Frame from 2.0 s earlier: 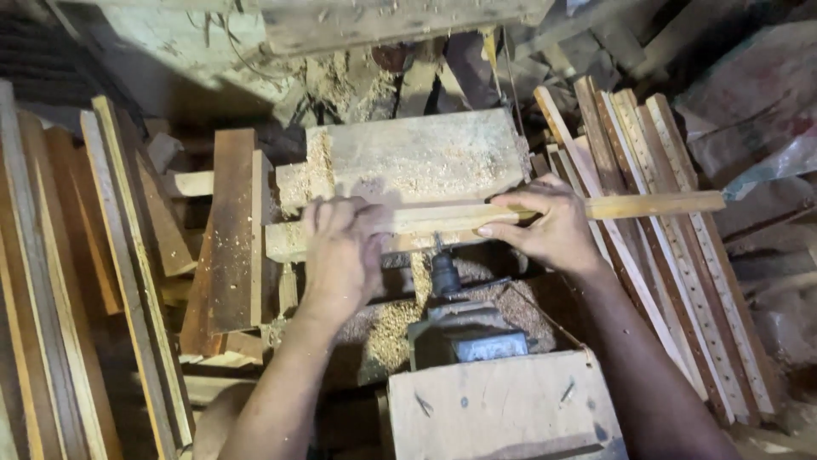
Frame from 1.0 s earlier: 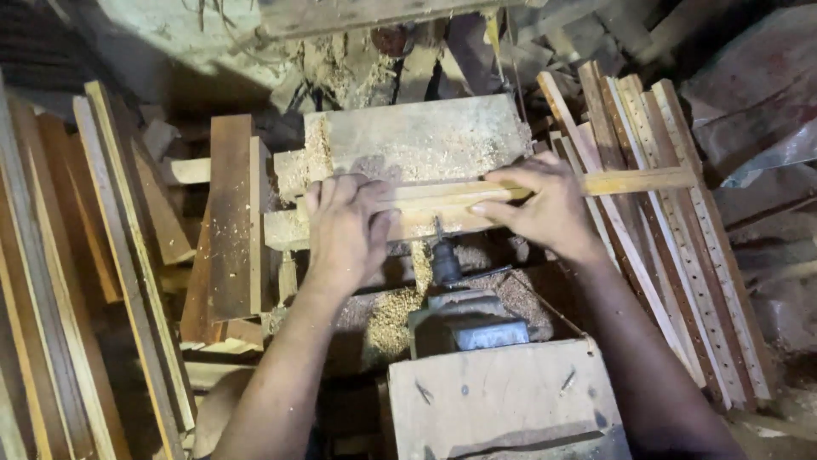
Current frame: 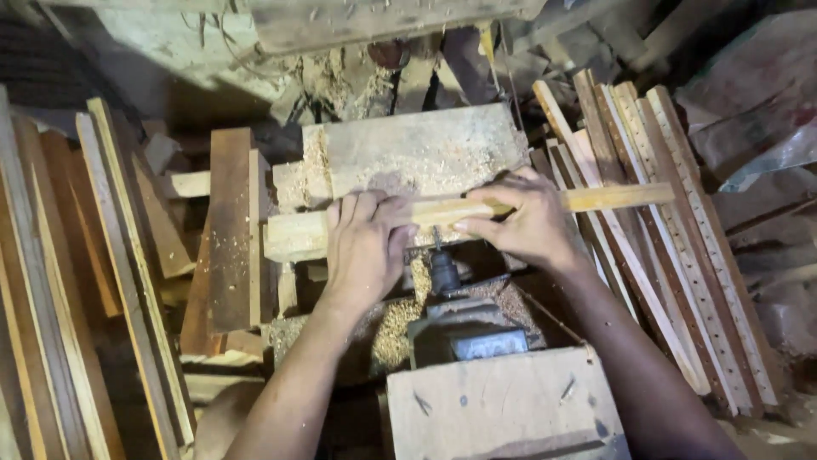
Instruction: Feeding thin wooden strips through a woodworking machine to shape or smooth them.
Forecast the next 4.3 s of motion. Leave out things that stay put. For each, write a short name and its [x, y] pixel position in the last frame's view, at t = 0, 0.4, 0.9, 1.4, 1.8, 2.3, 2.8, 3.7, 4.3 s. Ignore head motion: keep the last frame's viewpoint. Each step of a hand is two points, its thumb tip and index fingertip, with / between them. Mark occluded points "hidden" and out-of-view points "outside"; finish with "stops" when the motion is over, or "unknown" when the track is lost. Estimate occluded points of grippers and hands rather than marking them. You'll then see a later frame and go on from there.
pale yellow wooden strip: [472, 210] [472, 208] [469, 215] [450, 212] [451, 217] [429, 213] [412, 209] [394, 211] [389, 223]
left hand: [410, 234]/[402, 207] [416, 234]/[405, 208] [407, 237]/[399, 211] [385, 234]/[381, 211] [390, 238]/[389, 215] [408, 234]/[399, 209] [389, 232]/[382, 204] [385, 229]/[385, 203] [408, 240]/[401, 217]
right hand: [464, 227]/[473, 202] [467, 226]/[476, 200] [463, 233]/[474, 205] [474, 227]/[486, 199] [475, 230]/[487, 203] [459, 229]/[469, 203] [478, 222]/[486, 194] [481, 224]/[491, 197] [481, 231]/[492, 205]

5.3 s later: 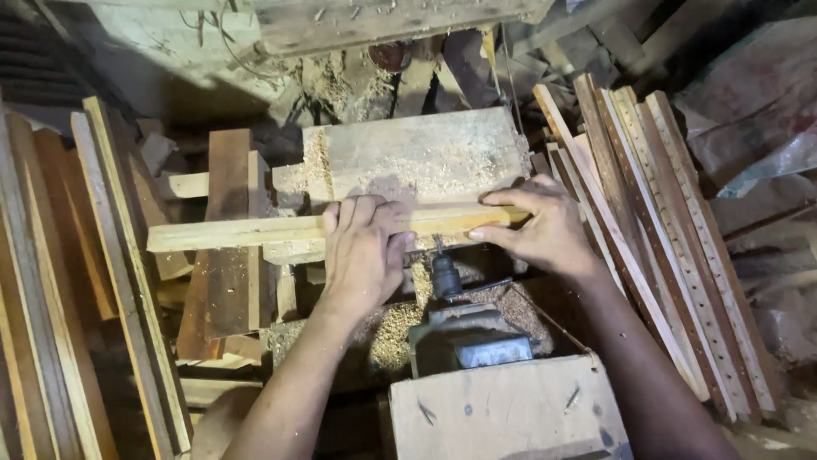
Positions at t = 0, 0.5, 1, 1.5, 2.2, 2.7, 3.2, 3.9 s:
pale yellow wooden strip: [368, 222] [345, 222] [332, 217] [321, 225] [305, 224] [298, 237] [286, 227] [271, 227]

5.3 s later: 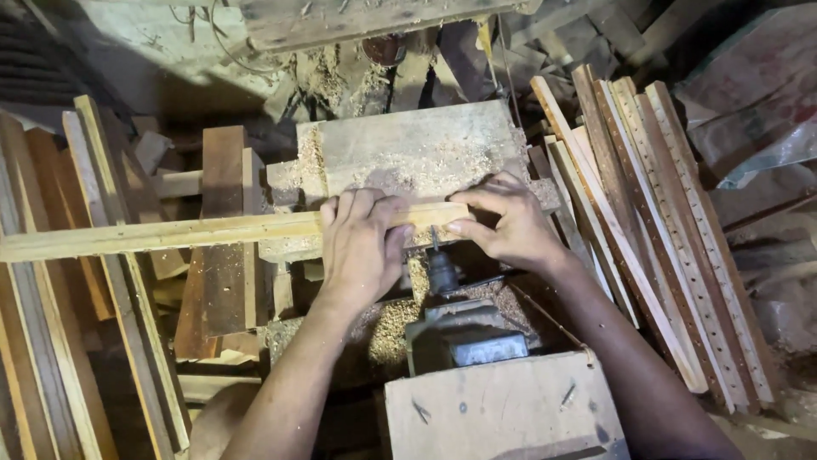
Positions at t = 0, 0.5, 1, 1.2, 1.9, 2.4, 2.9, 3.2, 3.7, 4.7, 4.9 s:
pale yellow wooden strip: [235, 230] [227, 241] [215, 236] [215, 239] [267, 222] [395, 186] [644, 213] [634, 188] stops
orange-brown wooden strip with a white edge: hidden hidden hidden hidden hidden hidden hidden hidden hidden [90, 305] [159, 313]
left hand: [407, 234]/[399, 210] [398, 236]/[393, 211] [410, 234]/[404, 212] [410, 237]/[402, 215] [327, 232]/[313, 202] [463, 224]/[468, 206] [629, 243]/[629, 225] [615, 200]/[593, 183] [168, 307]/[155, 296] [144, 404]/[116, 401] [155, 422]/[130, 405]
right hand: [454, 225]/[452, 201] [456, 223]/[453, 199] [445, 224]/[442, 201] [448, 228]/[444, 204] [493, 207]/[487, 178] [562, 264]/[568, 230] [672, 324]/[682, 318] [659, 308]/[679, 296] [411, 254]/[397, 217] [58, 298]/[116, 289] [115, 284]/[162, 257]

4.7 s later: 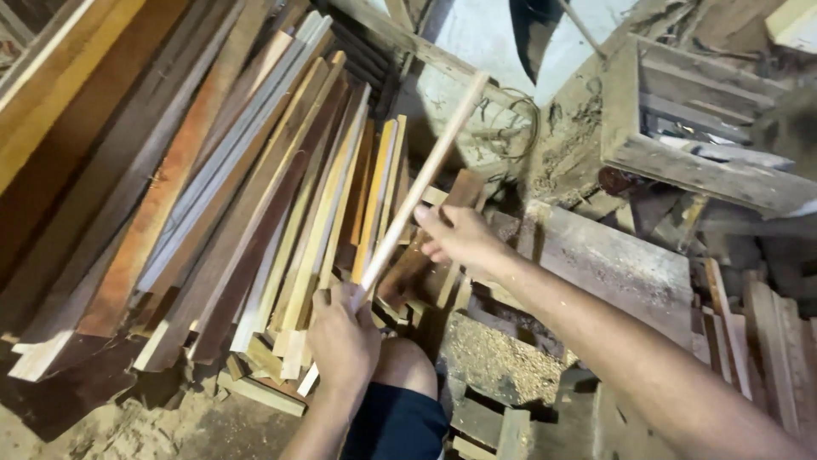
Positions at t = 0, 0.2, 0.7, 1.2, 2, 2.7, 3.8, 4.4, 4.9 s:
orange-brown wooden strip with a white edge: [398, 227] [428, 254] [551, 264] [680, 328] [757, 364] [763, 370] [726, 354] [723, 355] [706, 347]
left hand: [364, 305]/[352, 292] [372, 319]/[368, 299] [420, 298]/[423, 279] [549, 288]/[554, 276] [587, 309]/[605, 303] [592, 313]/[600, 305] [566, 299]/[571, 289] [567, 303]/[574, 296] [571, 307]/[573, 297]
right hand: [418, 214]/[420, 227] [439, 223]/[444, 224] [582, 252]/[568, 262] [711, 340]/[697, 356] [634, 327]/[653, 316] [632, 336]/[651, 324] [632, 329]/[654, 315] [641, 340]/[662, 329] [625, 326]/[649, 317]

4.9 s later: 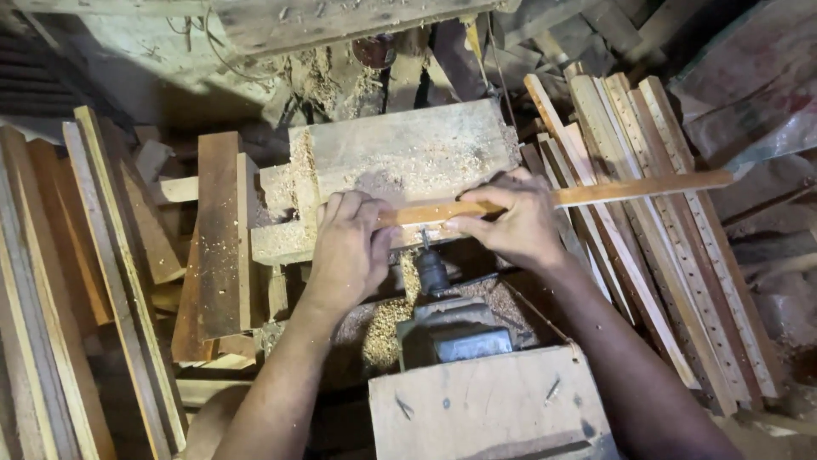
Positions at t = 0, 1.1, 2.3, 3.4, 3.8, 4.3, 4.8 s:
orange-brown wooden strip with a white edge: [531, 201] [513, 205] [483, 205] [460, 209] [440, 211] [424, 214] [420, 224]
left hand: [392, 234]/[390, 222] [372, 239]/[375, 223] [381, 235]/[371, 217] [400, 232]/[393, 218] [379, 235]/[369, 216] [399, 238]/[396, 213] [398, 243]/[392, 225]
right hand: [448, 225]/[464, 204] [469, 225]/[484, 202] [463, 224]/[476, 199] [449, 223]/[458, 201] [466, 225]/[478, 199] [450, 226]/[459, 205] [445, 233]/[458, 210]

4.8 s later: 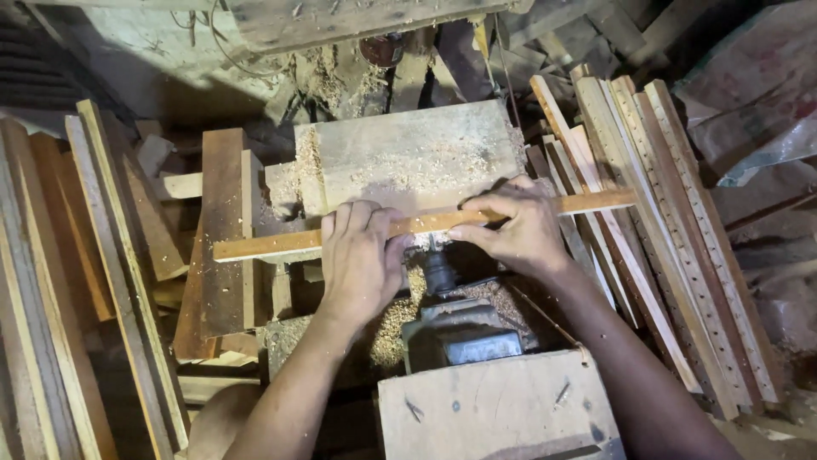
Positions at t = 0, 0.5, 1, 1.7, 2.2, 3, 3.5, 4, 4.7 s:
orange-brown wooden strip with a white edge: [426, 224] [405, 219] [389, 215] [368, 216] [362, 233] [341, 231] [318, 236] [300, 230] [282, 231]
left hand: [404, 243]/[397, 225] [383, 236]/[373, 219] [409, 234]/[406, 214] [389, 230]/[385, 209] [389, 241]/[381, 224] [403, 239]/[398, 219] [381, 237]/[375, 220] [405, 236]/[398, 214] [389, 236]/[387, 213]
right hand: [452, 233]/[465, 210] [476, 225]/[488, 200] [459, 222]/[471, 202] [477, 215]/[488, 190] [483, 229]/[497, 205] [463, 227]/[475, 204] [470, 221]/[480, 197] [457, 223]/[463, 202] [468, 214]/[475, 191]

